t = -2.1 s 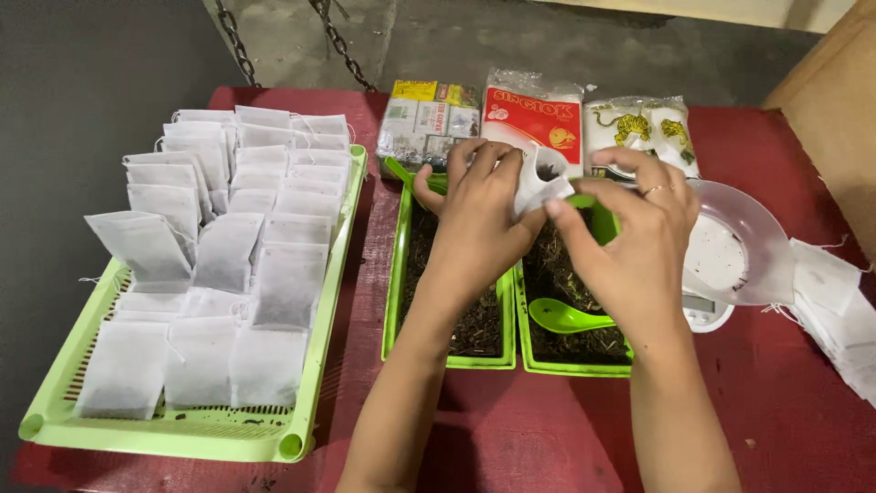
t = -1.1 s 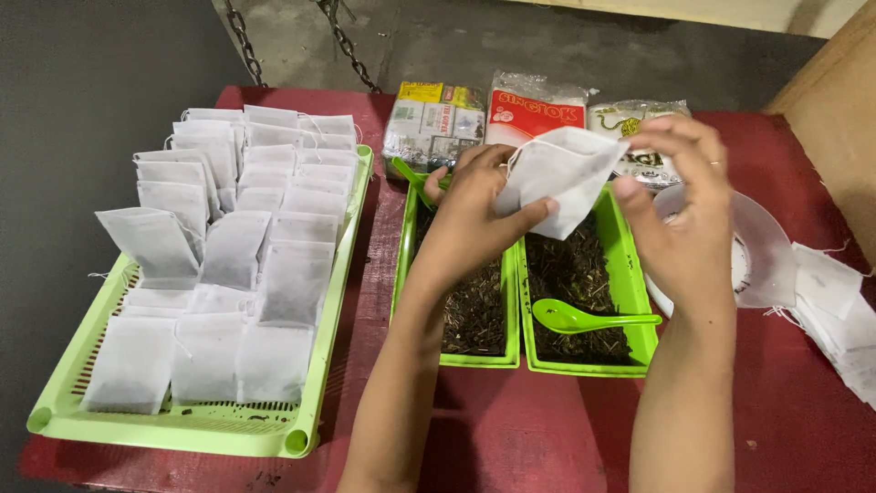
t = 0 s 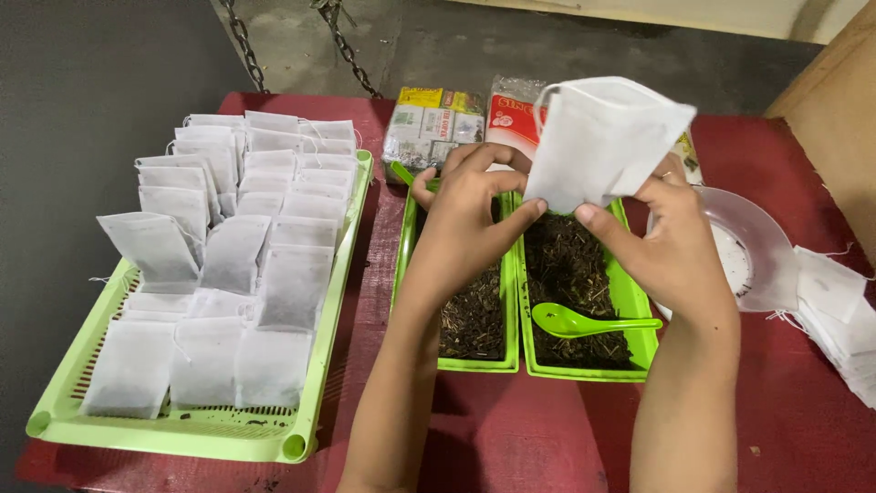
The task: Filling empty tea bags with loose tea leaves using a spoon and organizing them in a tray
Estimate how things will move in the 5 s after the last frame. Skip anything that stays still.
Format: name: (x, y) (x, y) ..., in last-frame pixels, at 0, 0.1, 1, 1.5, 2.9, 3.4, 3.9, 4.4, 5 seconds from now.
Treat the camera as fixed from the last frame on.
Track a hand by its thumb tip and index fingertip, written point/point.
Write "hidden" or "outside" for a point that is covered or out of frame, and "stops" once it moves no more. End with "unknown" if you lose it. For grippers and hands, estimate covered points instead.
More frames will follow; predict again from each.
white drawstring tea bag: (600, 145) (604, 154) (589, 174) (589, 174) (592, 195) (596, 177) (605, 172) (602, 156) (600, 207)
left hand: (545, 204)/(538, 210) (541, 212)/(544, 205) (563, 227)/(517, 211) (556, 231)/(519, 224) (543, 252)/(528, 221) (539, 239)/(522, 222) (536, 218)/(532, 214) (545, 209)/(534, 218) (555, 230)/(553, 210)
right hand: (582, 207)/(590, 200) (576, 213)/(577, 184) (578, 229)/(590, 234) (574, 235)/(570, 208) (584, 240)/(594, 245) (597, 198)/(595, 199) (564, 225)/(576, 178) (564, 221)/(573, 217) (571, 226)/(573, 187)

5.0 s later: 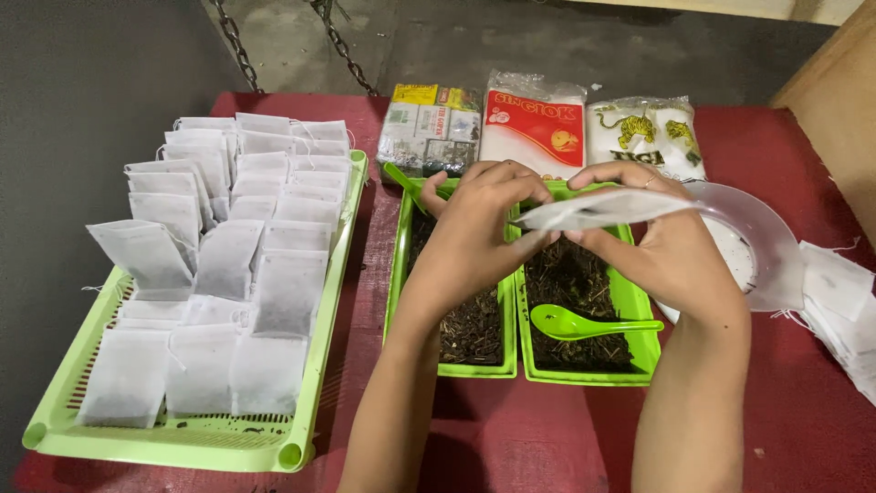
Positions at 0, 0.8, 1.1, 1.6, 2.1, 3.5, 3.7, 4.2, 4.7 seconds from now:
white drawstring tea bag: (600, 211) (578, 205) (571, 204) (571, 215) (571, 211) (543, 204) (549, 214) (553, 229) (554, 213)
left hand: (553, 234)/(551, 214) (565, 229)/(568, 213) (553, 225)/(547, 190) (571, 226)/(562, 197) (563, 211)/(555, 190) (523, 181)/(530, 173) (538, 191)/(538, 181) (557, 208)/(546, 199) (578, 253)/(558, 161)
right hand: (570, 231)/(572, 191) (580, 214)/(583, 194) (582, 212)/(576, 197) (582, 208)/(585, 213) (582, 207)/(591, 200) (586, 193)/(574, 141) (577, 197)/(577, 186) (582, 199)/(583, 190) (592, 196)/(593, 186)

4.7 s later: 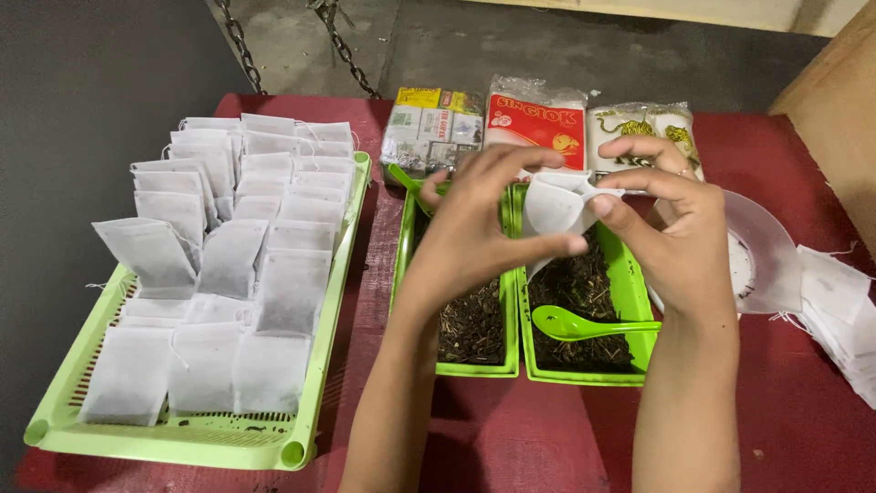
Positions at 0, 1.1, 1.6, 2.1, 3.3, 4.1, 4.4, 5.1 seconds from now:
white drawstring tea bag: (556, 214) (538, 218) (539, 229) (534, 226) (529, 221) (527, 248) (519, 253) (538, 261)
green plastic spoon: (582, 326) (582, 326) (579, 321) (573, 269) (557, 264) (576, 305) (600, 283) (631, 240)
left hand: (580, 252)/(560, 163) (502, 249)/(495, 240) (500, 258)/(491, 246) (493, 254)/(487, 248) (483, 252)/(490, 224) (471, 266)/(482, 260) (459, 267)/(475, 256) (495, 277)/(486, 293)
right hand: (593, 197)/(594, 187) (622, 304)/(619, 300) (629, 332)/(629, 323) (595, 255)/(612, 243) (572, 251)/(580, 243) (585, 278)/(589, 274) (631, 254)/(626, 247) (684, 209)/(679, 212)

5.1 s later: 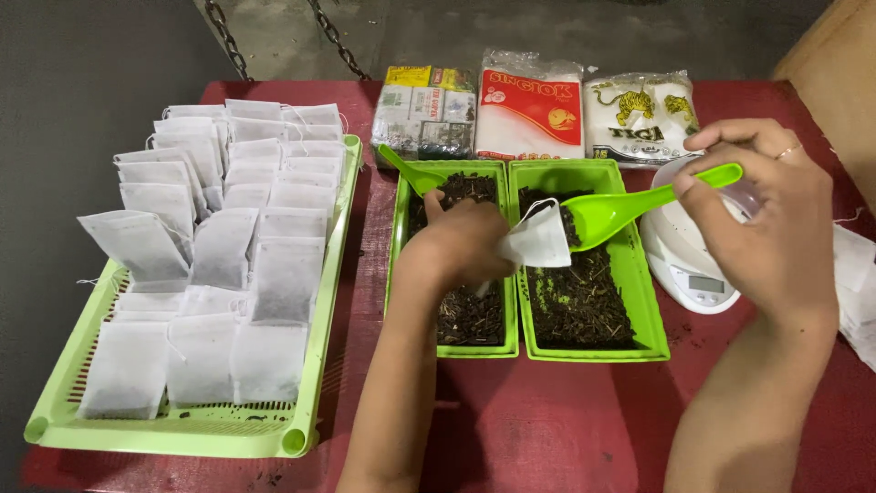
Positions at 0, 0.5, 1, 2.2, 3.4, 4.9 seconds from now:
white drawstring tea bag: (535, 240) (523, 223) (487, 204) (506, 210) (524, 193) (568, 162)
green plastic spoon: (630, 207) (611, 177) (606, 228) (602, 269) (646, 124) (574, 304)
left hand: (492, 257)/(483, 274) (535, 252)/(515, 237) (473, 235)/(465, 241) (482, 243)/(481, 243) (523, 223)/(514, 214) (562, 239)/(536, 174)
right hand: (685, 177)/(680, 181) (674, 191)/(675, 177) (645, 226)/(636, 211) (628, 241)/(621, 241) (729, 134)/(727, 127) (606, 152)/(615, 151)

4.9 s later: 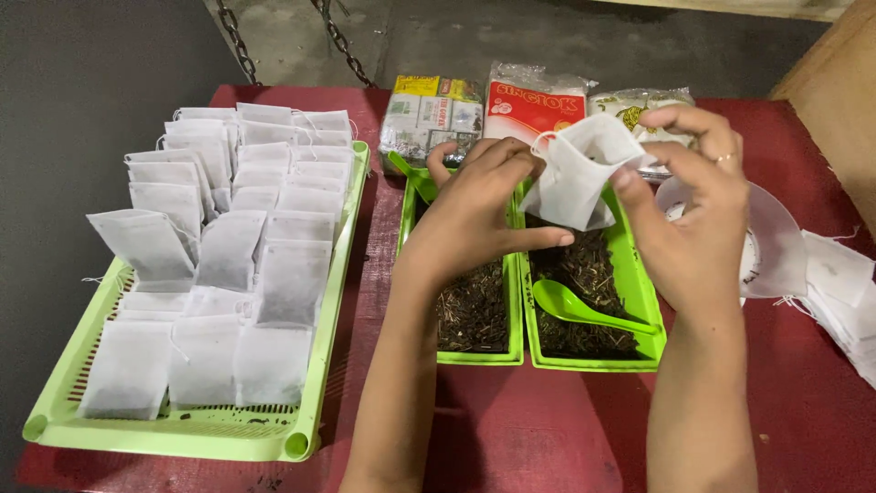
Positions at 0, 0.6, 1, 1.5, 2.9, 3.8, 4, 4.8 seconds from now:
white drawstring tea bag: (578, 173) (573, 174) (598, 152) (588, 184) (577, 153) (591, 165) (596, 142) (592, 153)
left hand: (570, 248)/(545, 183) (571, 243)/(536, 242) (555, 230)/(550, 210) (569, 231)/(562, 214) (557, 197)/(539, 168) (559, 200)/(553, 201) (548, 178)/(552, 171) (553, 171)/(538, 183)
right hand: (616, 164)/(624, 163) (604, 198)/(601, 162) (601, 186)/(610, 172) (585, 202)/(582, 182) (586, 182)/(592, 170) (588, 184)/(598, 140) (597, 173)/(601, 138) (580, 188)/(579, 156)

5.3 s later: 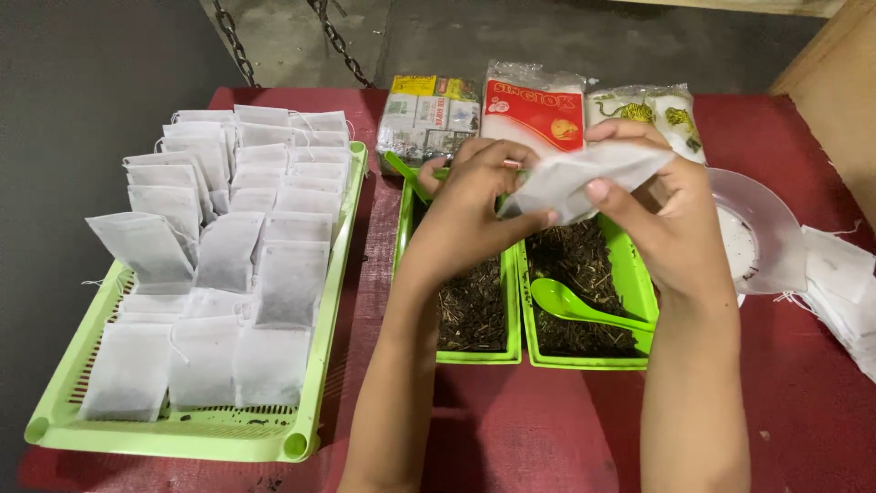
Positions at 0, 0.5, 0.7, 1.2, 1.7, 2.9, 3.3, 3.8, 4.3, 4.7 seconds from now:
white drawstring tea bag: (578, 183) (577, 212) (567, 208) (557, 217) (547, 203) (551, 200) (534, 188) stops
green plastic spoon: (579, 310) (579, 310) (579, 310) (579, 310) (579, 310) (579, 310) (579, 310) (573, 295) (578, 279) (597, 261)
left hand: (556, 222)/(543, 208) (563, 206)/(555, 193) (545, 191)/(549, 177) (554, 198)/(523, 152) (525, 177)/(515, 173) (531, 235)/(536, 207) (512, 225)/(503, 200) stops
right hand: (587, 183)/(587, 143) (569, 189)/(594, 186) (611, 183)/(576, 173) (573, 192)/(577, 179) (575, 194)/(588, 182) (603, 194)/(604, 183) (614, 298)/(606, 311) (617, 313)/(633, 318) (604, 264)/(609, 248) (628, 240)/(634, 225)

